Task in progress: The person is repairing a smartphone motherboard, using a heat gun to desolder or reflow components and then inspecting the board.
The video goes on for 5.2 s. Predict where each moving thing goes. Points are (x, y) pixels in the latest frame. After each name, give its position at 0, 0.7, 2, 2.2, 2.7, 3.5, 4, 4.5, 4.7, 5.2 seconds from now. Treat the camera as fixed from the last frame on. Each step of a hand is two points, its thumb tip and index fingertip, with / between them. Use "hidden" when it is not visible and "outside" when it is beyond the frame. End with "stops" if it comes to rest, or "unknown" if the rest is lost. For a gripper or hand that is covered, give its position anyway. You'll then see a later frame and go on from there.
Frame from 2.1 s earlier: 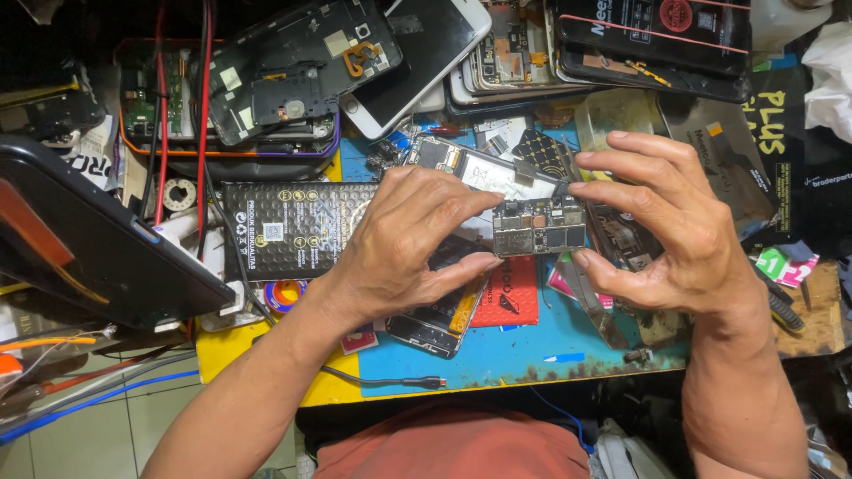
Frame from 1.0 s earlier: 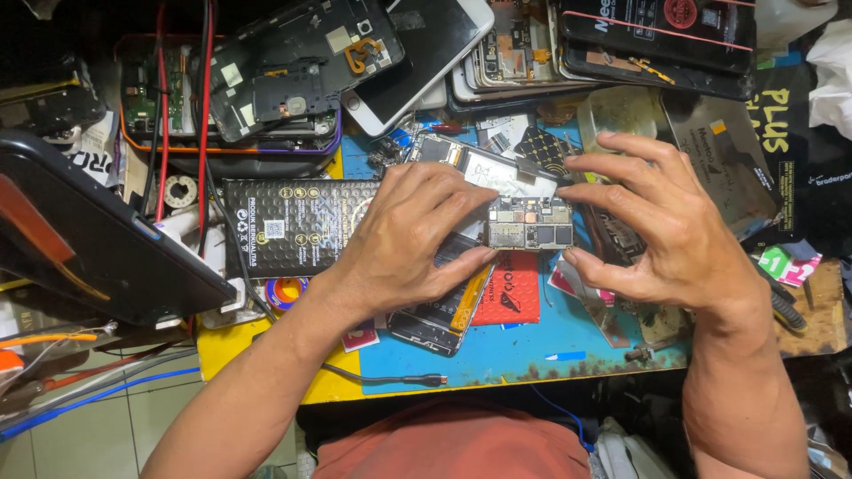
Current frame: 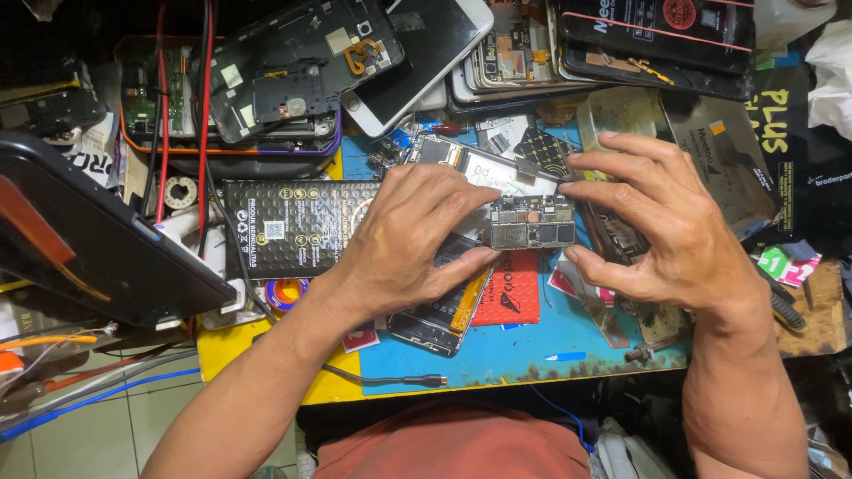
smartphone motherboard: (532, 222) (530, 227) (487, 158) (481, 155) (454, 130) (423, 109) (466, 149) (501, 177) stops
small metal shield cover: hidden hidden hidden hidden hidden hidden (578, 156) (567, 166) (552, 169) (571, 150)
left hand: (497, 247)/(492, 195) (489, 245)/(492, 210) (451, 183)/(442, 150) (450, 181)/(436, 146) (418, 162)/(402, 126) (380, 142)/(373, 99) (426, 175)/(424, 139) (457, 211)/(451, 177) stops

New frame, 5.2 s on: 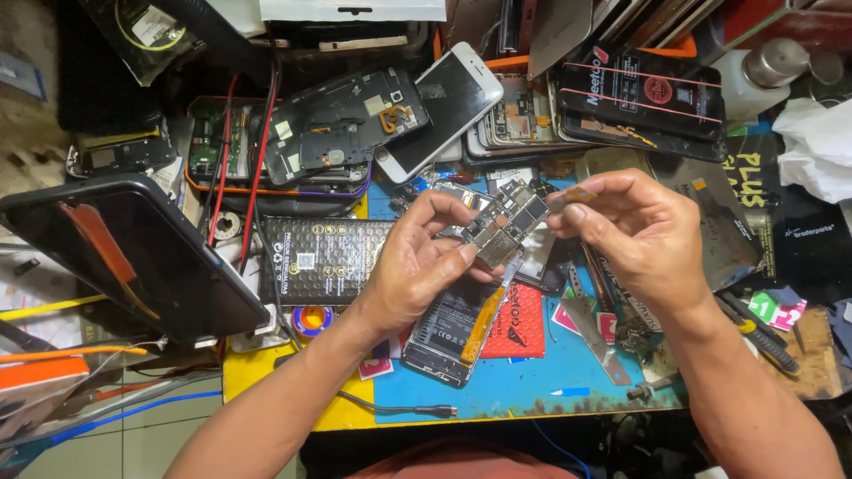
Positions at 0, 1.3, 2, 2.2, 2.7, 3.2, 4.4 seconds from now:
smartphone motherboard: (505, 224) (508, 228) (505, 238) (501, 240) (497, 247) (503, 259) (514, 291)
small metal shield cover: (568, 200) (529, 221) (523, 230) (518, 235) (517, 248) (522, 260) (524, 279)
left hand: (474, 252)/(470, 223) (476, 253)/(471, 226) (488, 259)/(475, 231) (493, 261)/(475, 236) (491, 261)/(480, 247) (496, 275)/(490, 261) (495, 299)/(521, 274)
right hand: (572, 216)/(578, 195) (535, 241)/(542, 222) (529, 249)/(532, 231) (526, 256)/(528, 237) (532, 252)/(538, 223) (542, 254)/(548, 249) (538, 287)/(538, 247)

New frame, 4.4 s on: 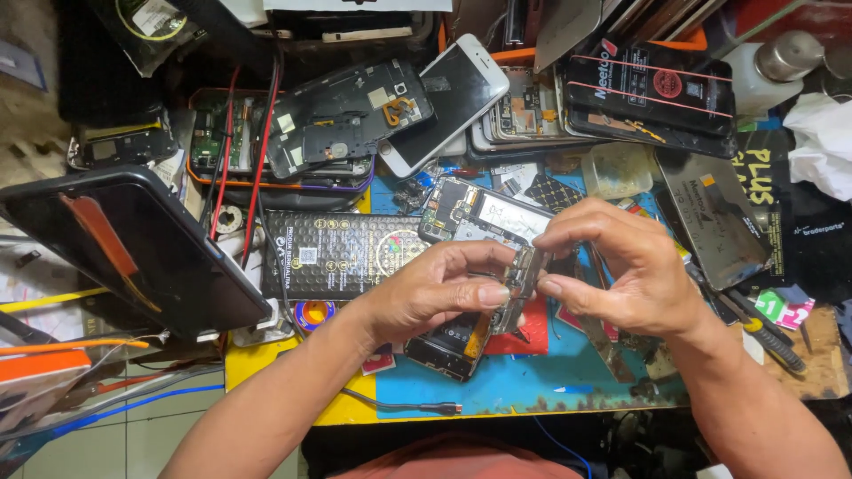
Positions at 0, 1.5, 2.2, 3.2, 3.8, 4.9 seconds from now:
smartphone motherboard: (518, 287) (517, 286) (519, 303) (512, 274) (511, 272) (509, 250)
small metal shield cover: (528, 275) (528, 272) hidden hidden hidden (524, 245)
left hand: (499, 296)/(525, 270) (501, 302)/(525, 263) (509, 322)/(533, 279) (512, 285)/(515, 270) (512, 281)/(510, 265) (499, 267)/(515, 222)
right hand: (542, 284)/(543, 244) (541, 281)/(540, 239) (545, 270)/(544, 265) (539, 279)/(544, 269) (532, 282)/(537, 265) (529, 264)/(530, 256)

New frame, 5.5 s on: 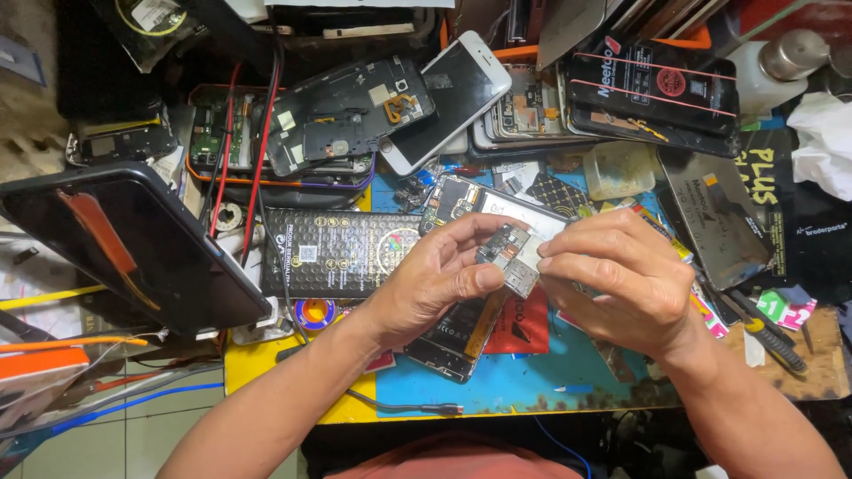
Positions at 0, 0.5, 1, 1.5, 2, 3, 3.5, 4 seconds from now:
smartphone motherboard: (514, 257) (511, 265) (518, 274) (526, 282) (522, 272) (513, 301) (505, 271) (503, 271)
small metal shield cover: (530, 251) (527, 255) (530, 256) (533, 254) (535, 252) (529, 293) (524, 280) (520, 276)
left hand: (500, 272)/(517, 229) (506, 297)/(516, 225) (523, 336)/(518, 223) (528, 341)/(532, 235) (525, 332)/(528, 223) (500, 332)/(532, 261) (484, 269)/(527, 243) (484, 266)/(524, 243)
right hand: (536, 264)/(545, 265) (532, 263)/(531, 262) (547, 266)/(540, 261) (545, 266)/(547, 235) (546, 265)/(543, 227) (535, 310)/(539, 283) (538, 295)/(535, 265) (539, 294)/(531, 271)

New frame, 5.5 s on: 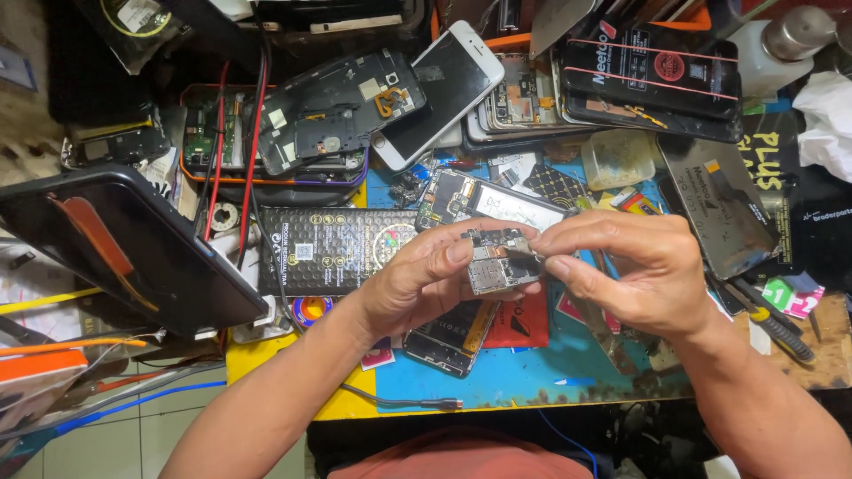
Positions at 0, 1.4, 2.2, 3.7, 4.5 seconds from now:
smartphone motherboard: (502, 258) (511, 264) (506, 268) (520, 268) (525, 268)
left hand: (469, 252)/(530, 238) (489, 260)/(521, 237) (505, 274)/(511, 262) (495, 267)/(501, 255) (491, 271)/(500, 265)
right hand: (549, 261)/(544, 254) (535, 272)/(536, 262) (525, 276)/(526, 264) (543, 269)/(548, 262) (546, 267)/(552, 260)

